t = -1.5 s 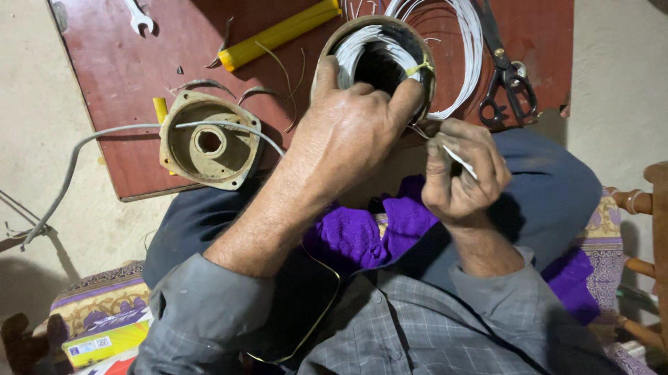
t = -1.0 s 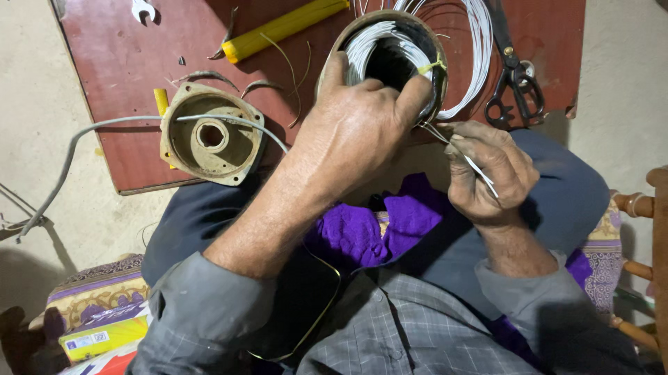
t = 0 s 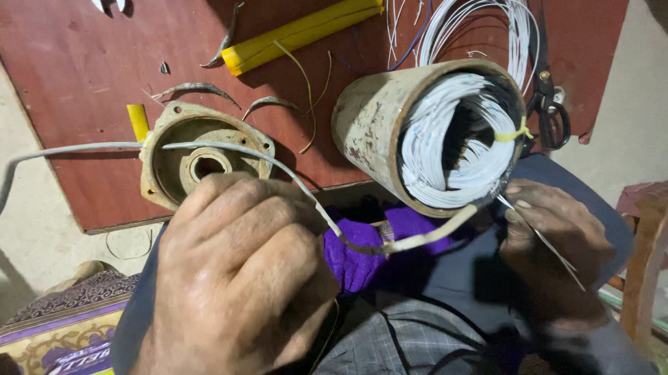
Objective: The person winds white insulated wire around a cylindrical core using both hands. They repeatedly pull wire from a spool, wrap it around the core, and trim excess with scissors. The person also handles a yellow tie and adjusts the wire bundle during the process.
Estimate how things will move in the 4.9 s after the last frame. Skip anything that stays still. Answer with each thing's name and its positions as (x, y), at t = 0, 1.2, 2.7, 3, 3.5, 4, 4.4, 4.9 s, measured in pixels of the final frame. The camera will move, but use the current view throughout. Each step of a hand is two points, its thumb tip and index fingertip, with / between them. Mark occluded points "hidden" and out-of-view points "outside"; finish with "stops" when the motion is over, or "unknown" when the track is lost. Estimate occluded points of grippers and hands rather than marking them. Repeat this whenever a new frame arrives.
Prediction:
short folded white wire: (538, 234) (556, 283) (601, 304) (586, 289) (577, 319) (546, 242) (566, 210) (516, 166)
left hand: (326, 269)/(307, 259) (326, 273)/(308, 242) (480, 314)/(476, 299) (466, 308)/(463, 294) (442, 312)/(469, 296) (449, 212)/(447, 177) (424, 186)/(428, 160) (426, 185)/(425, 168)
right hand: (506, 207)/(520, 207) (534, 244)/(550, 227) (527, 303)/(515, 293) (538, 304)/(537, 289) (533, 325)/(527, 310) (523, 236)/(519, 224) (534, 215)/(525, 212) (496, 191)/(501, 180)

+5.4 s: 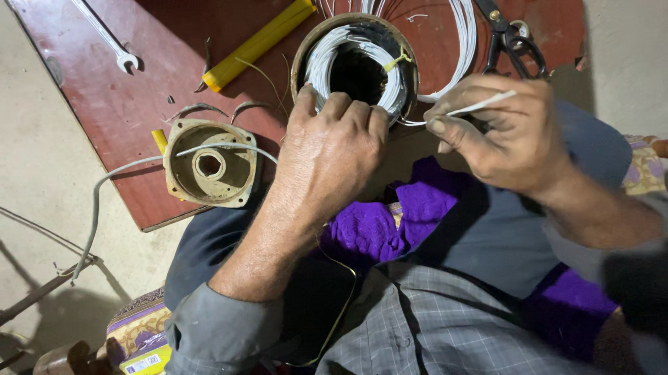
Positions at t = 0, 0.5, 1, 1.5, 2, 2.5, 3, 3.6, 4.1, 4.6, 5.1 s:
short folded white wire: (457, 112) (433, 117) (461, 108) (474, 111) (471, 113) (435, 103) (438, 108) (444, 141) (424, 113) (489, 103) (495, 107)
left hand: (367, 132)/(365, 123) (366, 131)/(362, 124) (372, 132)/(364, 127) (359, 134)/(358, 128) (357, 135)/(357, 121) (368, 130)/(374, 106) (367, 131)/(367, 122) (376, 126)/(374, 113) (377, 113)/(379, 100) (379, 113)/(383, 97) (396, 140)/(403, 118)
right hand: (433, 119)/(434, 117) (418, 123)/(420, 111) (445, 122)/(440, 116) (448, 129)/(444, 125) (447, 126)/(443, 121) (423, 122)/(416, 112) (418, 122)/(417, 109) (420, 139)/(428, 129) (429, 116)/(422, 107) (451, 124)/(452, 114) (447, 129)/(453, 120)

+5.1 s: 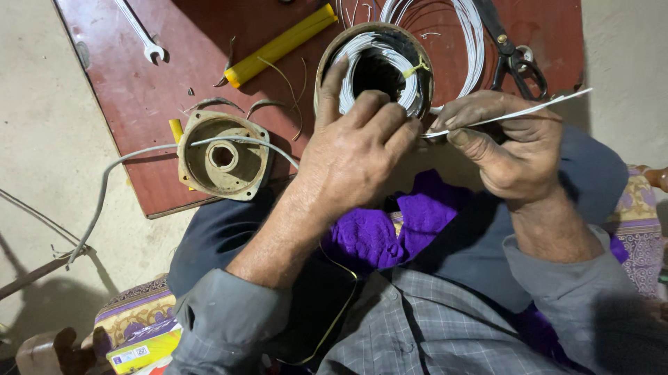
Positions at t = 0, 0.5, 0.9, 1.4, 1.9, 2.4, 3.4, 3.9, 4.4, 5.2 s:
short folded white wire: (503, 117) (490, 158) (470, 141) (491, 122) (510, 132) (511, 205) (498, 239) (506, 236) (512, 198) (462, 83)
left hand: (407, 143)/(415, 122) (409, 153)/(413, 138) (380, 137)/(382, 107) (384, 113)/(379, 117) (423, 159)/(423, 128) (442, 158)/(409, 169) (430, 171)/(403, 185) (427, 163)/(437, 173) (415, 163)/(406, 132) (380, 115)/(385, 103)
right hand: (456, 136)/(462, 127) (450, 150)/(454, 143) (448, 141)/(457, 139) (457, 126)/(459, 122) (475, 144)/(475, 142) (465, 187)/(476, 178) (454, 228)/(465, 213) (472, 228)/(479, 212) (483, 196)/(483, 184) (455, 96)/(449, 96)

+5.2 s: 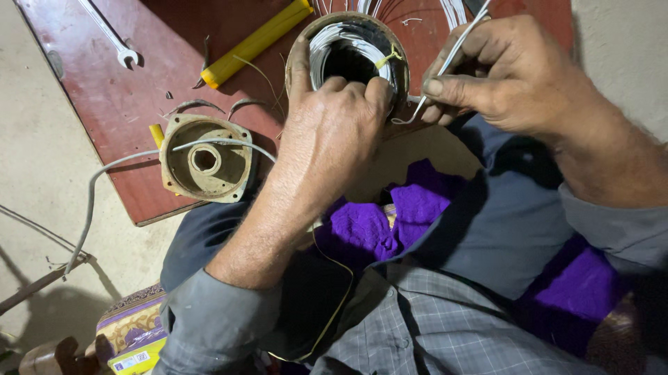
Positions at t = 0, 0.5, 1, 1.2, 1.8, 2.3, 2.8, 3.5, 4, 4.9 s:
short folded white wire: (440, 71) (433, 64) (415, 62) (404, 60) (436, 85) (430, 95) (444, 135) (453, 131) (461, 152) (522, 191)
left hand: (360, 109)/(364, 96) (379, 115)/(384, 101) (376, 112)/(379, 97) (367, 117)/(371, 95) (371, 120)/(371, 92) (374, 120)/(369, 87) (376, 121)/(374, 87) (376, 142)/(366, 113) (255, 154)/(244, 138) (269, 183)/(256, 161)
right hand: (434, 85)/(429, 86) (416, 86)/(421, 87) (405, 85)/(417, 81) (398, 83)/(407, 82) (414, 100)/(417, 96) (433, 108)/(420, 96) (428, 130)/(419, 121) (423, 116)/(432, 115) (439, 142)/(437, 134) (505, 186)/(506, 165)

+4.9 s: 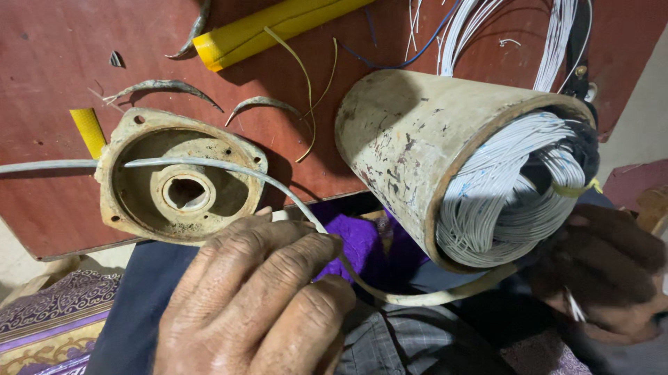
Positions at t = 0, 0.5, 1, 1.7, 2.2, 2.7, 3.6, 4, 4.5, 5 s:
short folded white wire: (564, 286) (551, 304) (579, 257) outside (614, 351) (617, 290) (521, 169) (499, 167) (508, 160) (470, 168)
left hand: (340, 315)/(331, 286) (343, 307)/(337, 279) (440, 319)/(446, 278) (518, 354)/(548, 335) outside/(481, 367) (452, 252)/(478, 209) (464, 213)/(453, 190) (463, 214)/(456, 187) (439, 189)/(441, 161) (428, 188)/(427, 164)
right hand: (542, 270)/(554, 253) (537, 260)/(553, 254) (559, 245)/(574, 253) (603, 366)/(627, 357) (594, 357)/(571, 344) (566, 279)/(588, 274) (489, 189)/(515, 171) (485, 181)/(515, 170) (489, 196)/(511, 146) (481, 184)/(485, 157)

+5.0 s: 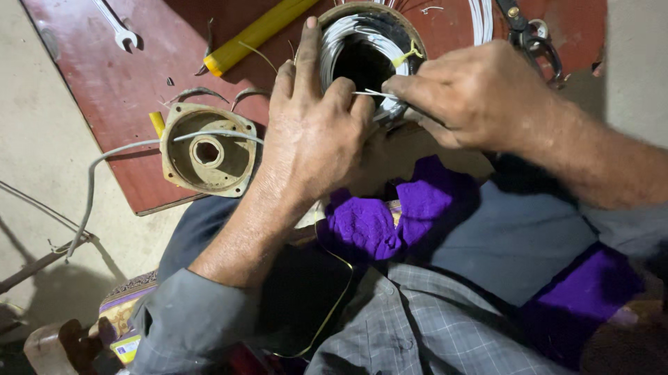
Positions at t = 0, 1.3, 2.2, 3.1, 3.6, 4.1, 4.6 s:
short folded white wire: (388, 96) (510, 108) (463, 120) (481, 138) (473, 113) (541, 122) (509, 156)
left hand: (360, 118)/(356, 101) (371, 121)/(360, 104) (375, 106)/(365, 97) (375, 101)/(367, 94) (378, 101)/(374, 96) (391, 124)/(379, 90) (402, 200)/(428, 176)
right hand: (407, 110)/(392, 82) (494, 114)/(489, 106) (426, 148)/(428, 137) (445, 133)/(446, 127) (451, 135)/(445, 114) (500, 136)/(499, 126) (478, 182)/(475, 177)

